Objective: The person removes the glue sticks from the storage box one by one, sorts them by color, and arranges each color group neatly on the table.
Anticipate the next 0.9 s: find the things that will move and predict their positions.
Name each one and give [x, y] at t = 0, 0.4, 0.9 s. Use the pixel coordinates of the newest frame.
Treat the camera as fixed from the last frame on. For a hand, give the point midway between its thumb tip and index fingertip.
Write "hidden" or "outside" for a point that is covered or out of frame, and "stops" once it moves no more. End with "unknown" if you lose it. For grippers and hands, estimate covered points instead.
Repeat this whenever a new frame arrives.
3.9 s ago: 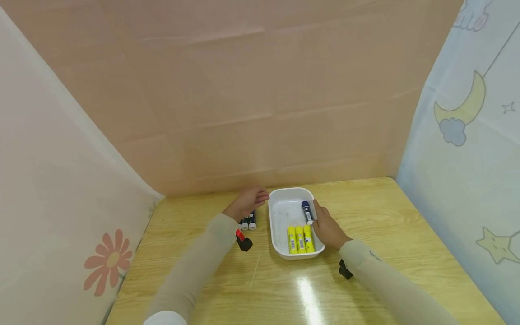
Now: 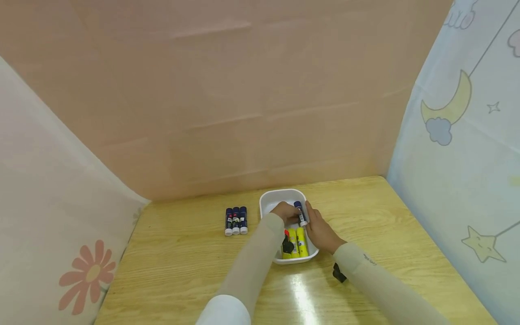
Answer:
left hand: [305, 216] [304, 214] [301, 205]

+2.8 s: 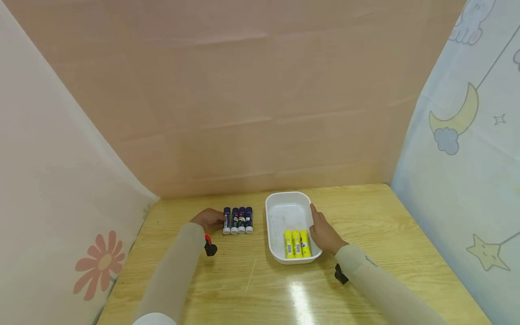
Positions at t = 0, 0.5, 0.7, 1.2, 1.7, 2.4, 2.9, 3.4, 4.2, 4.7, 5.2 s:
left hand: [229, 220] [229, 221] [230, 221] [230, 218] [228, 216] [226, 216] [226, 216] [226, 216] [225, 200] [265, 201] [287, 221]

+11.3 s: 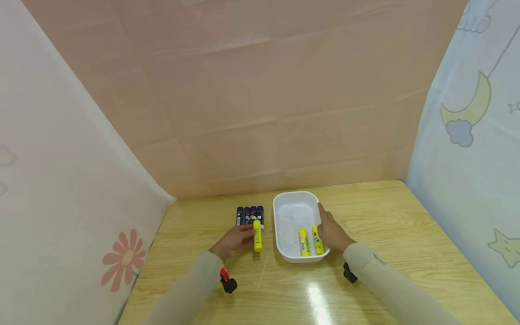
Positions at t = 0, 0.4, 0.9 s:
yellow glue stick: [258, 236] [259, 245] [261, 249]
left hand: [258, 231] [262, 240] [264, 244]

